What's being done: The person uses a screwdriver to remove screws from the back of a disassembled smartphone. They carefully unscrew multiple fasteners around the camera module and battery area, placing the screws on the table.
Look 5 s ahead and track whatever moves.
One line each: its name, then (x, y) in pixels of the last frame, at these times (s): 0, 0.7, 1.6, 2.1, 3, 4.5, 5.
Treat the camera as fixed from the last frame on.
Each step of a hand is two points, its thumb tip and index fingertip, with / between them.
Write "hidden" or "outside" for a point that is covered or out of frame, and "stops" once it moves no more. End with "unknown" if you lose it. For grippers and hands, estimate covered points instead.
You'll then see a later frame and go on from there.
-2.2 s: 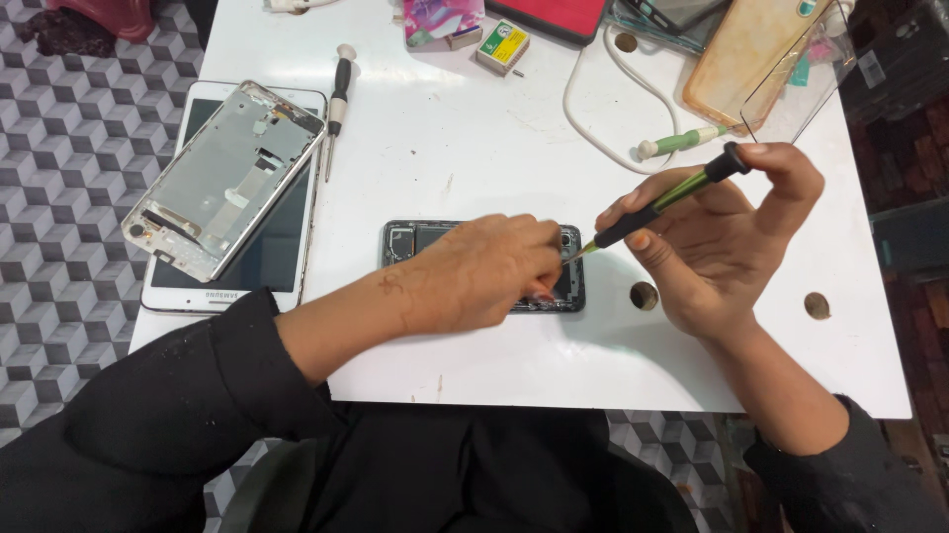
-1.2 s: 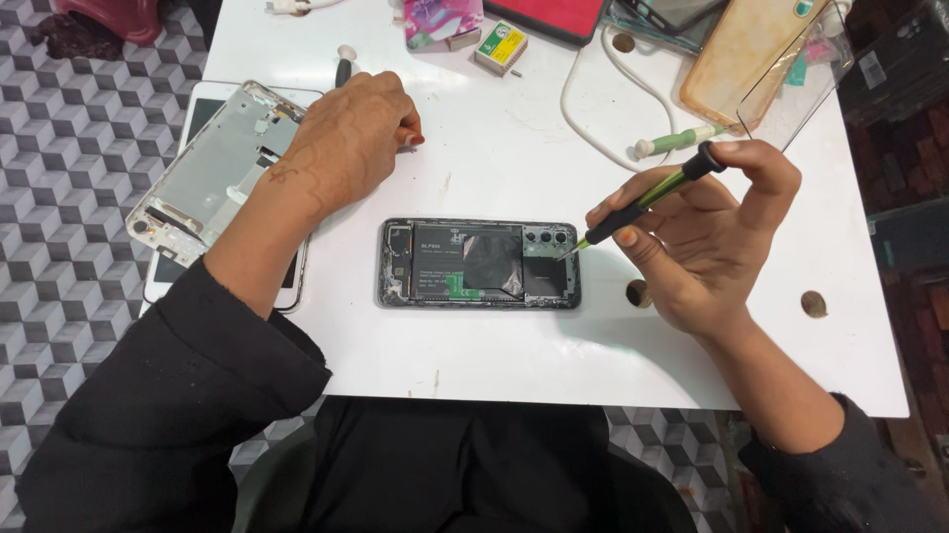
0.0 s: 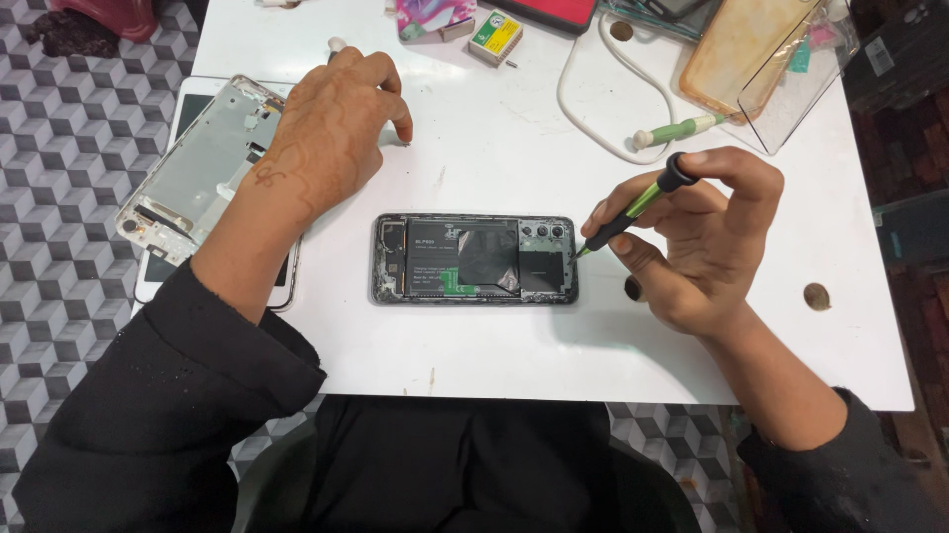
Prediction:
black and green screwdriver: (638, 206) (639, 206) (634, 209) (622, 219) (603, 234) (614, 230) (618, 225)
left hand: (360, 133)/(402, 141) (360, 133)/(402, 142) (361, 129)/(406, 135) (439, 142)/(464, 147) (519, 335)/(540, 254) (542, 333)/(563, 283) (539, 325)/(563, 284)
right hand: (617, 226)/(685, 167) (618, 229)/(685, 168) (617, 230)/(675, 170) (616, 241)/(660, 179) (580, 268)/(623, 210) (595, 267)/(648, 203) (596, 261)/(651, 194)

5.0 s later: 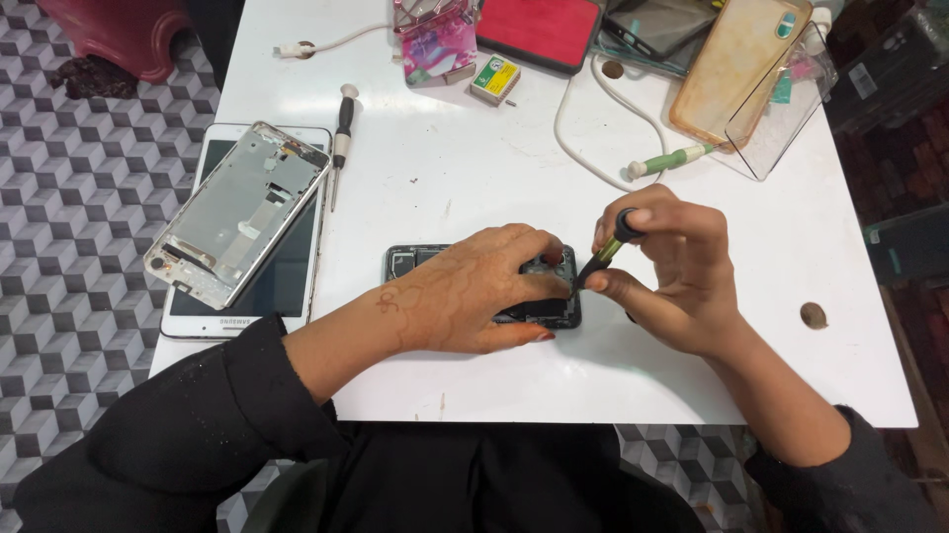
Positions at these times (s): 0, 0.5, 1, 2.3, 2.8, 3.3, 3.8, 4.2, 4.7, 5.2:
black and green screwdriver: (608, 249) (608, 250) (605, 252) (608, 250) (603, 255) (604, 253) (622, 244) (628, 238) (631, 233) (594, 251)
left hand: (539, 345)/(561, 305) (541, 348)/(560, 307) (538, 347)/(558, 307) (539, 347)/(555, 307) (541, 344)/(555, 303) (541, 350)/(560, 273) (543, 360)/(555, 308) (553, 332)/(555, 298) (549, 308)/(548, 302) (405, 168)/(418, 172)
right hand: (591, 282)/(636, 220) (589, 280)/(632, 219) (592, 285)/(628, 223) (607, 271)/(635, 217) (589, 302)/(633, 228) (603, 277)/(632, 225) (620, 258)/(655, 215) (620, 253)/(671, 200) (619, 246)/(676, 198) (576, 282)/(623, 227)

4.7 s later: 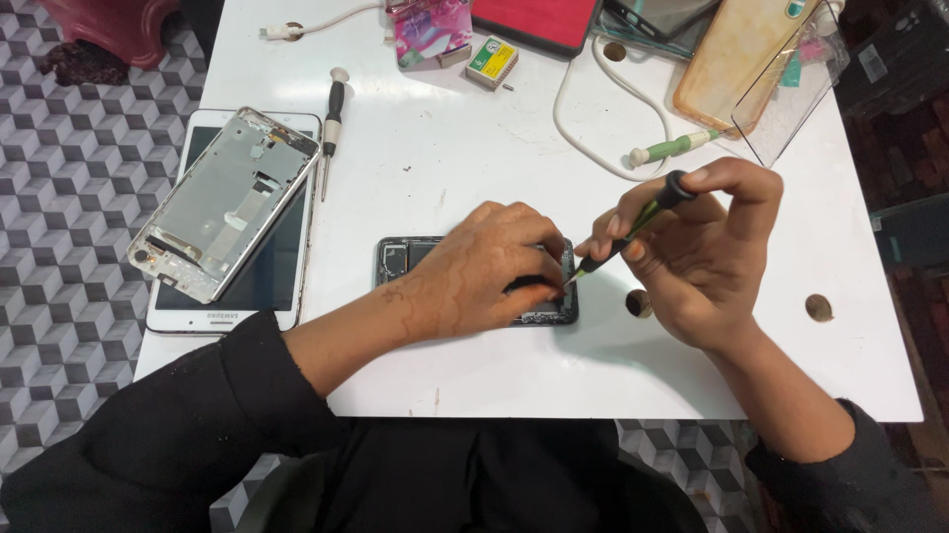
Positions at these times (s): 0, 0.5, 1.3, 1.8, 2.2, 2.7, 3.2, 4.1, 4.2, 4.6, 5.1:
black and green screwdriver: (636, 224) (597, 242) (597, 229) (598, 228) (596, 230) (596, 229) (597, 230) (601, 226) stops
opened black smartphone: (476, 281) (476, 281) (476, 281) (476, 281) (476, 281) (476, 281) (476, 281) (507, 289) stops
left hand: (550, 300)/(549, 294) (401, 155)/(415, 160) (395, 166)/(445, 173) (370, 160)/(414, 171) (364, 157)/(406, 168) (365, 159)/(408, 167) (364, 158)/(403, 166) (347, 155)/(383, 159) (351, 159)/(385, 168) (356, 163)/(392, 176) (359, 164)/(399, 176)
right hand: (623, 237)/(685, 188) (578, 275)/(629, 218) (577, 276)/(619, 196) (578, 276)/(620, 194) (577, 275)/(617, 195) (576, 276)/(616, 196) (576, 276)/(617, 195) (585, 272)/(613, 181) stops

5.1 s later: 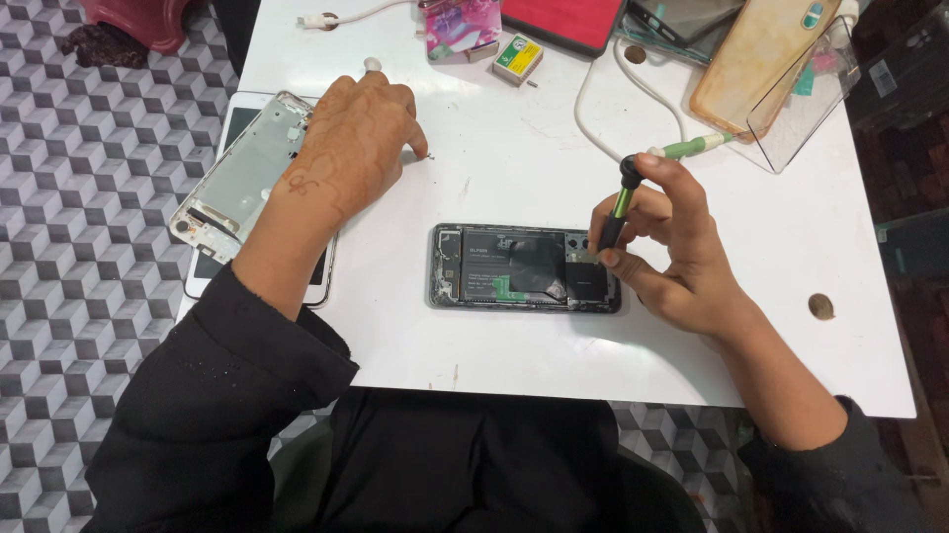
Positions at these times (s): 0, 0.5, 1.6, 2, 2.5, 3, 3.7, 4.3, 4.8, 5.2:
black and green screwdriver: (621, 204) (572, 177) (501, 151) (486, 162) (483, 173) (483, 162) (487, 167) (479, 171) stops
left hand: (383, 145)/(420, 159) (441, 172)/(429, 159) (439, 271)/(405, 234) (435, 271)/(403, 233) (433, 249)/(424, 234) (436, 274)/(425, 240) (439, 255)/(454, 228) stops
right hand: (600, 255)/(636, 161) (560, 202)/(615, 122) (476, 207)/(532, 97) (470, 216)/(510, 114) (472, 207)/(498, 131) (477, 208)/(506, 124) (487, 199)/(515, 125) (479, 209)/(497, 130) (481, 206)/(503, 131) (474, 221)/(502, 137)

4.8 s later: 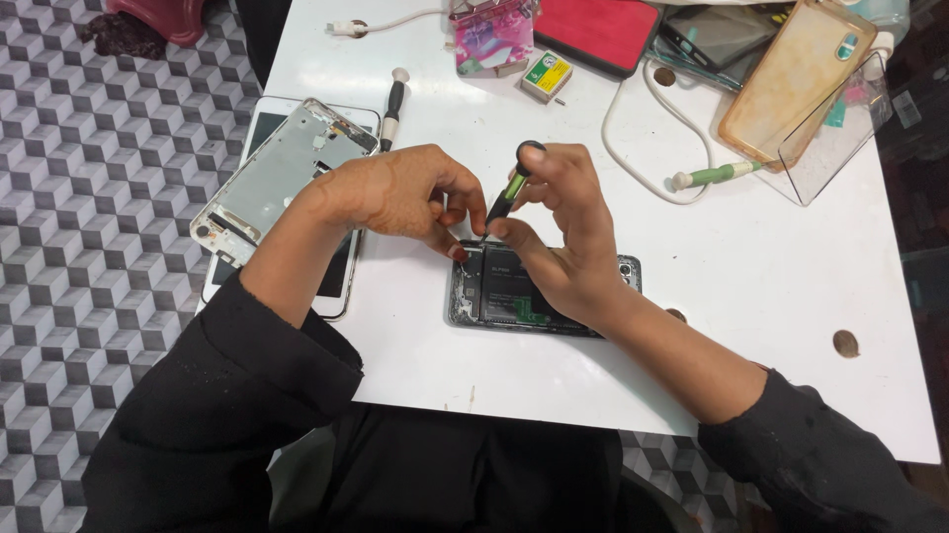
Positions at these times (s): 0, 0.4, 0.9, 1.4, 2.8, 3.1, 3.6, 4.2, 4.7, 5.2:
left hand: (454, 267)/(470, 238) (455, 271)/(469, 240) (456, 267)/(470, 238) (449, 248)/(473, 235) (457, 258)/(473, 239) (457, 259)/(470, 239) (461, 263)/(470, 238) (460, 266)/(467, 238) (461, 266)/(466, 238) (466, 262)/(471, 236)
right hand: (500, 223)/(530, 153) (492, 238)/(530, 160) (490, 231)/(524, 151) (514, 214)/(535, 167) (514, 216)/(538, 166) (512, 216)/(536, 163) (508, 210)/(543, 141) (494, 222)/(530, 151) (503, 219)/(546, 154) (505, 217)/(550, 154)

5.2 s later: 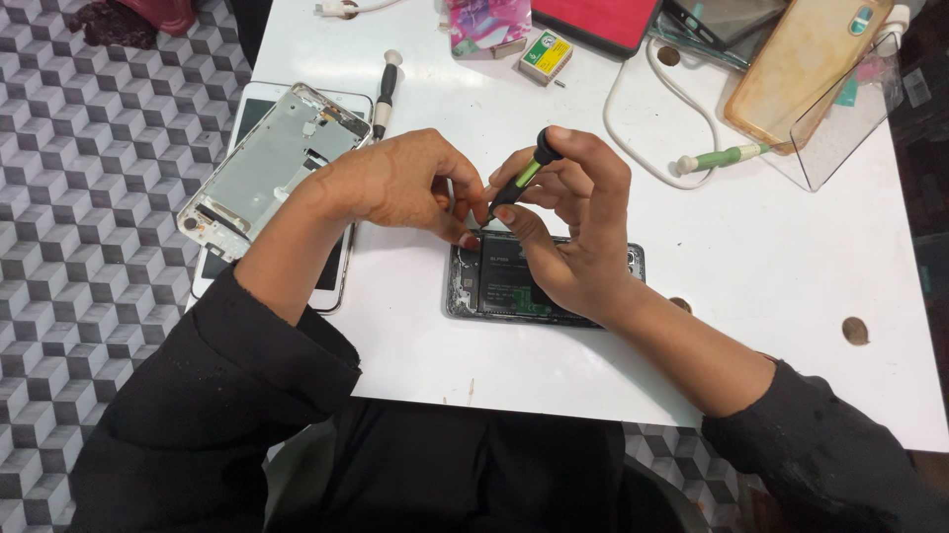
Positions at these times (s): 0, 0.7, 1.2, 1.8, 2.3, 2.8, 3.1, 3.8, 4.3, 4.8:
black and green screwdriver: (523, 176) (525, 174) (552, 162) (543, 160) (545, 151) (545, 140) (546, 141) (524, 182) (506, 194) (499, 210)
left hand: (467, 253)/(472, 227) (478, 240)/(476, 229) (467, 216)/(479, 218) (426, 144)/(438, 133) (429, 147)/(439, 144) (455, 145)/(438, 134) (449, 149)/(434, 150) (480, 207)/(473, 194) (461, 249)/(460, 230) (466, 252)/(474, 242)
right hand: (507, 206)/(553, 140) (505, 207)/(555, 135) (528, 189)/(600, 128) (517, 193)/(583, 122) (520, 184)/(594, 106) (501, 199)/(608, 80) (509, 197)/(609, 83) (499, 236)/(565, 126) (490, 245)/(528, 132) (491, 238)/(519, 174)

